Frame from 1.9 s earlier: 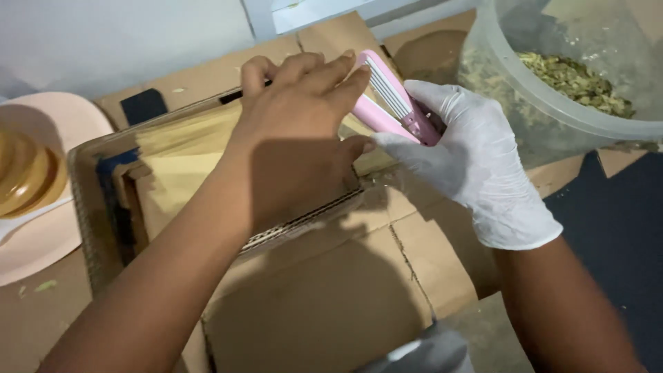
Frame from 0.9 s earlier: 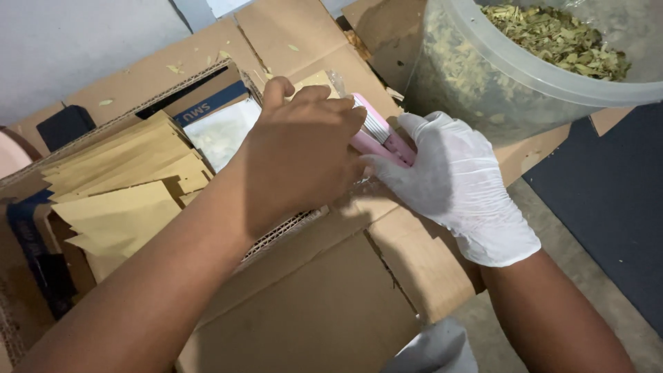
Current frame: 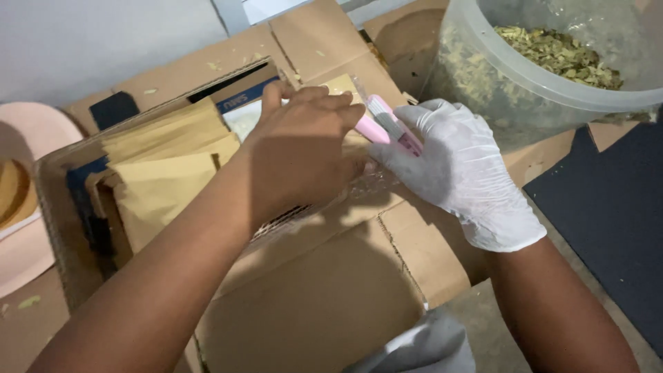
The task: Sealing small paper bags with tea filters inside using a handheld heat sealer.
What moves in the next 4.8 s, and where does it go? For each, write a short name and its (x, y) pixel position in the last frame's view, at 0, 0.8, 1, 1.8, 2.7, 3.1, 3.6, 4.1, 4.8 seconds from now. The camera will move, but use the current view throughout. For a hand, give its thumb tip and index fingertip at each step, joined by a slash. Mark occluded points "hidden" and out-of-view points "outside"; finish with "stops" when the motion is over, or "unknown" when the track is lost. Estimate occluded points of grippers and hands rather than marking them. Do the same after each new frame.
pink handheld heat sealer: (394, 133) (371, 165) stops
stack of brown paper bags: (168, 140) (168, 140) (168, 140) (168, 140) (168, 140) (168, 140) (182, 153) stops
single brown paper bag: (164, 192) (188, 189) (192, 187) (187, 192) (211, 201) (215, 196) (221, 202) (209, 196) (212, 191)
left hand: (368, 166)/(365, 108) (129, 209)/(91, 185) (127, 208)/(83, 180) (113, 209)/(129, 199) (141, 224)/(118, 208) (149, 218)/(127, 217) (160, 233)/(131, 215) (157, 230)/(133, 220) (162, 223)/(127, 209)
right hand: (374, 149)/(388, 116) (160, 186)/(149, 153) (167, 166)/(145, 144) (170, 186)/(134, 142) (217, 180)/(221, 181) (223, 179)/(228, 174) (239, 201)/(215, 147) (230, 191)/(191, 152) (228, 198)/(188, 135)

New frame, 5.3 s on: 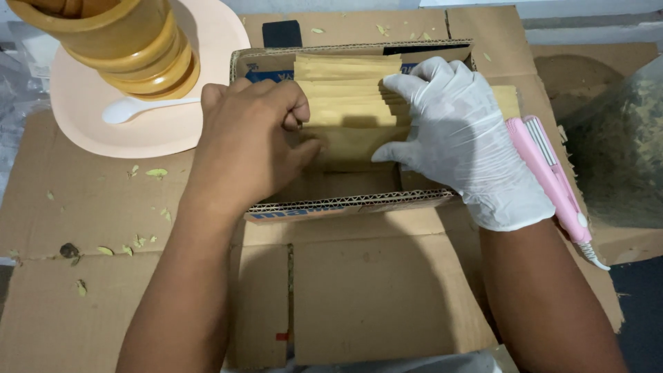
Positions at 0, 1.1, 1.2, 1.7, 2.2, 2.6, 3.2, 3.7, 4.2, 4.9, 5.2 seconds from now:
stack of brown paper bags: (347, 96) (347, 96) (348, 95) (348, 94) (351, 94) (354, 96) (355, 95) (349, 95) (344, 94) (325, 98) (325, 97)
single brown paper bag: (350, 147) (353, 150) (353, 150) (353, 150) (352, 149) (353, 149) (353, 150) (350, 150) (347, 152) (339, 158) (337, 161)
left hand: (321, 152)/(298, 127) (325, 140)/(309, 114) (323, 139)/(310, 110) (317, 141)/(317, 115) (315, 147)/(321, 106) (322, 158)/(325, 91) (323, 167)/(314, 75) (323, 170)/(321, 79) (318, 158)/(314, 77) (282, 148)/(300, 80) (294, 162)/(301, 80)
right hand: (377, 165)/(389, 86) (374, 126)/(378, 100) (374, 127)/(376, 99) (373, 128)/(376, 104) (377, 139)/(380, 80) (376, 153)/(396, 53) (381, 164)/(412, 37) (376, 154)/(401, 32) (365, 159)/(403, 28) (360, 144)/(382, 22) (340, 155)/(385, 25)

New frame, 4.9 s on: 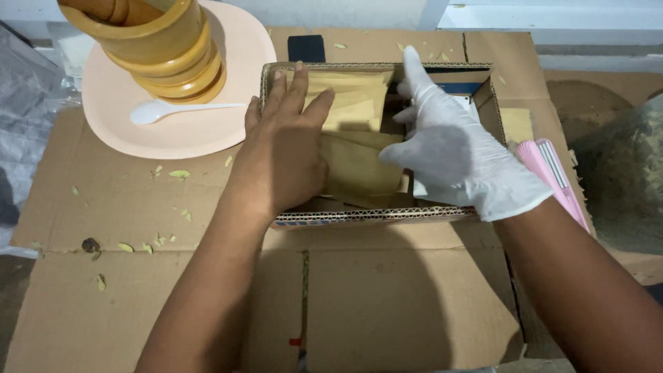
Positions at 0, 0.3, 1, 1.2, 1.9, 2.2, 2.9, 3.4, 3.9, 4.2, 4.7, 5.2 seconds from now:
stack of brown paper bags: (352, 112) (353, 111) (347, 112) (343, 113) (341, 113) (333, 113) (320, 114) (322, 112) (320, 113) (320, 113) (329, 113) (345, 113)
single brown paper bag: (360, 169) (358, 172) (357, 173) (349, 171) (343, 161) (334, 154) (325, 145) (326, 150) (324, 151) (327, 155) (334, 151) (339, 150)
left hand: (306, 156)/(327, 93) (317, 171)/(329, 92) (313, 172)/(331, 92) (330, 182)/(333, 83) (287, 157)/(313, 84) (286, 139)/(308, 60) (285, 155)/(301, 59) (283, 153)/(300, 59) (300, 166)/(303, 58) (307, 171)/(303, 60) (322, 163)/(317, 58) (340, 158)/(331, 63)
right hand: (382, 157)/(410, 43) (362, 166)/(413, 46) (378, 167)/(419, 55) (372, 186)/(405, 83) (350, 189)/(387, 74) (358, 180)/(369, 64) (352, 145)/(333, 52) (339, 174)/(336, 72) (338, 176)/(346, 82) (337, 185)/(346, 82) (335, 173)/(347, 81) (345, 164)/(361, 80)

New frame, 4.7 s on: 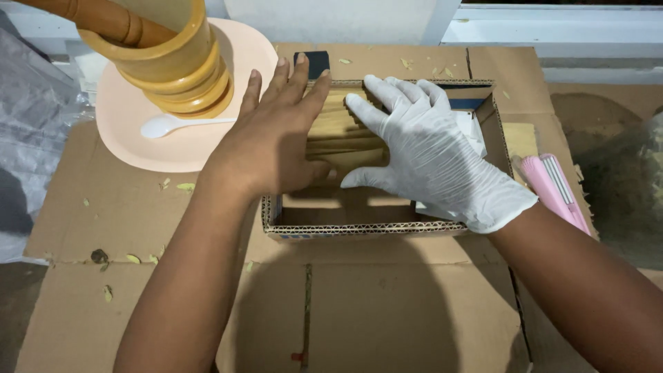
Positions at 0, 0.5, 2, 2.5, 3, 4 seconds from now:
stack of brown paper bags: (337, 126) (352, 127) (354, 123) (351, 123) (355, 122) (334, 125)
left hand: (330, 175)/(325, 74) (347, 170)/(340, 79) (296, 167)/(337, 82) (286, 166)/(330, 85) (327, 163)/(340, 79) (286, 160)/(298, 146)
right hand: (343, 184)/(355, 96) (353, 176)/(368, 95) (378, 156)/(389, 136) (374, 162)/(387, 112) (387, 151)/(396, 98) (363, 164)/(367, 137)

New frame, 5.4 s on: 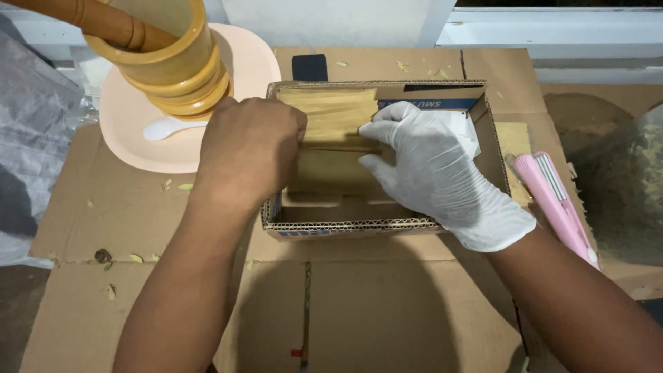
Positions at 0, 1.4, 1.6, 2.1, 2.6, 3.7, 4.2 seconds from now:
stack of brown paper bags: (331, 126) (343, 128) (343, 128) (359, 124) (338, 117) stops
single brown paper bag: (331, 173) (343, 172) (343, 174) (357, 167) hidden (378, 180) (378, 180)
white tea filter bag: (461, 130) (461, 130) (461, 130) (453, 141) (445, 152) (455, 143) (441, 131)
left hand: (272, 152)/(287, 151) (291, 151)/(306, 107) (291, 158)/(305, 111) (360, 181)/(361, 106) (397, 184)/(405, 156) (429, 145)/(429, 143) (415, 149)/(407, 140)
right hand: (360, 158)/(365, 131) (358, 183)/(387, 86) (358, 187)/(391, 88) (365, 173)/(388, 97) (446, 152)/(438, 130) (463, 149)/(487, 70) (466, 119)/(465, 63)

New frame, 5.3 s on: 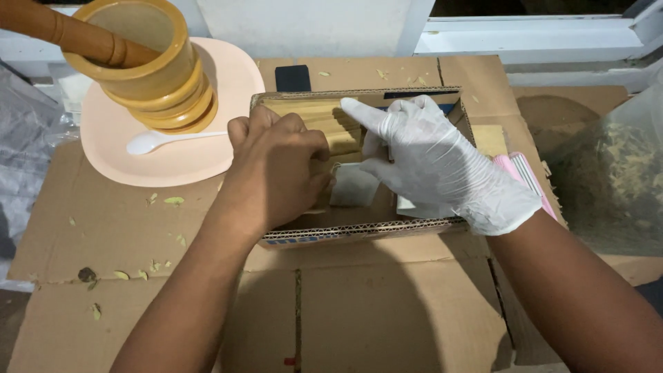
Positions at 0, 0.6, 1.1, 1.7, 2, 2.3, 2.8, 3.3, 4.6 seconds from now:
stack of brown paper bags: (323, 124) (338, 126) (334, 124) (333, 125) (336, 124) (332, 126) (336, 127) (341, 126) (355, 125)
left hand: (331, 173)/(324, 168) (346, 178)/(344, 140) (338, 172)/(336, 144) (340, 180)/(336, 148) (341, 172)/(338, 127) (334, 166)/(322, 114) (339, 169)/(327, 114) (334, 178)/(334, 138) (348, 172)/(347, 153)
right hand: (375, 160)/(344, 107) (375, 171)/(374, 133) (372, 171)/(370, 130) (381, 172)/(378, 133) (372, 175)/(368, 132) (358, 174)/(356, 128) (357, 175)/(351, 135) (360, 171)/(359, 130) (390, 156)/(391, 138)

